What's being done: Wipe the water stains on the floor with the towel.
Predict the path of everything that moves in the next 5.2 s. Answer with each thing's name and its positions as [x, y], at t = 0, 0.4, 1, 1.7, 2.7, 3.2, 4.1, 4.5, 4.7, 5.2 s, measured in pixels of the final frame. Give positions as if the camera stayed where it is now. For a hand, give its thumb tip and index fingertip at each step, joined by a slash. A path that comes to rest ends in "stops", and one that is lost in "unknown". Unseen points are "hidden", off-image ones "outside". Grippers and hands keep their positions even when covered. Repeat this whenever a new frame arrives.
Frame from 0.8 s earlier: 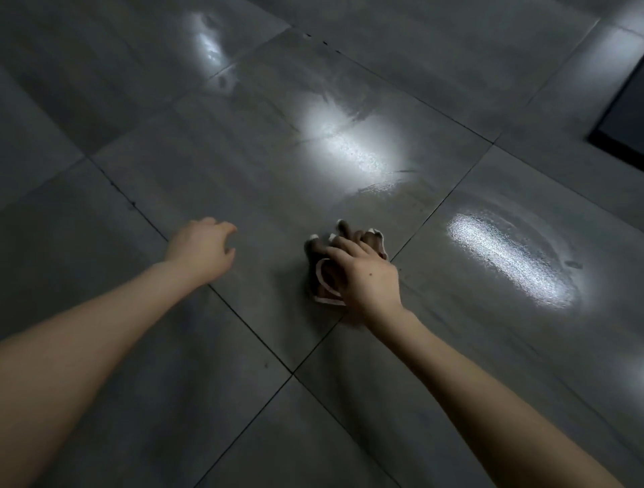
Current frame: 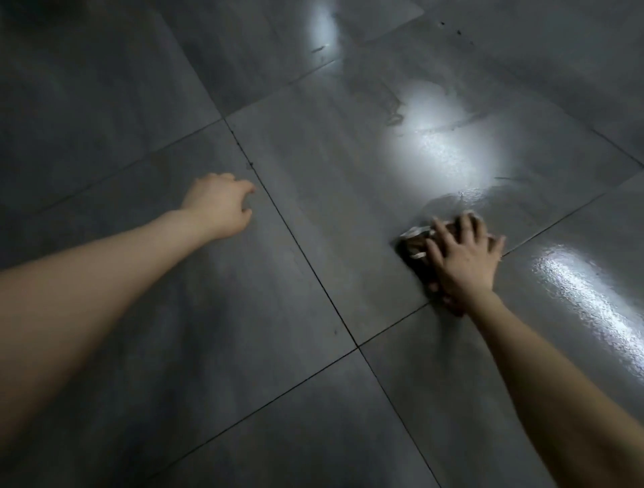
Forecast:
brown towel with white trim: [441, 258] [250, 371] [158, 363] [77, 399] outside outside outside outside outside [110, 462]
left hand: [251, 208]/[250, 186] [197, 234]/[199, 214] [118, 287]/[139, 272] [63, 298]/[86, 284] outside outside outside [198, 457]/[228, 423] [172, 381]/[194, 354] [162, 337]/[181, 320]
right hand: [427, 243]/[434, 221] [238, 395]/[228, 365] [133, 385]/[143, 342] [73, 423]/[56, 386] outside outside outside outside outside outside/[121, 423]

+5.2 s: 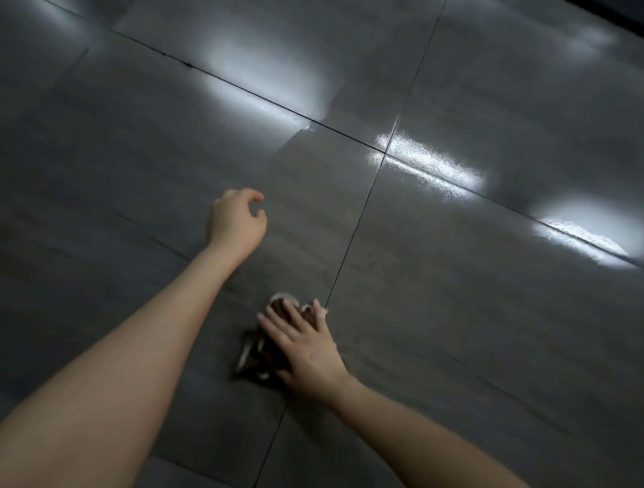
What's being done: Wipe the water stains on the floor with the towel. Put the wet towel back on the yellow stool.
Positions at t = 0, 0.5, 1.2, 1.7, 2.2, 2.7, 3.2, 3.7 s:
brown towel with white trim: [277, 344] [297, 336] hidden hidden hidden hidden hidden hidden
left hand: [257, 212]/[258, 198] [243, 377]/[237, 351] unknown
right hand: [279, 372]/[264, 312] [300, 328]/[309, 304] unknown

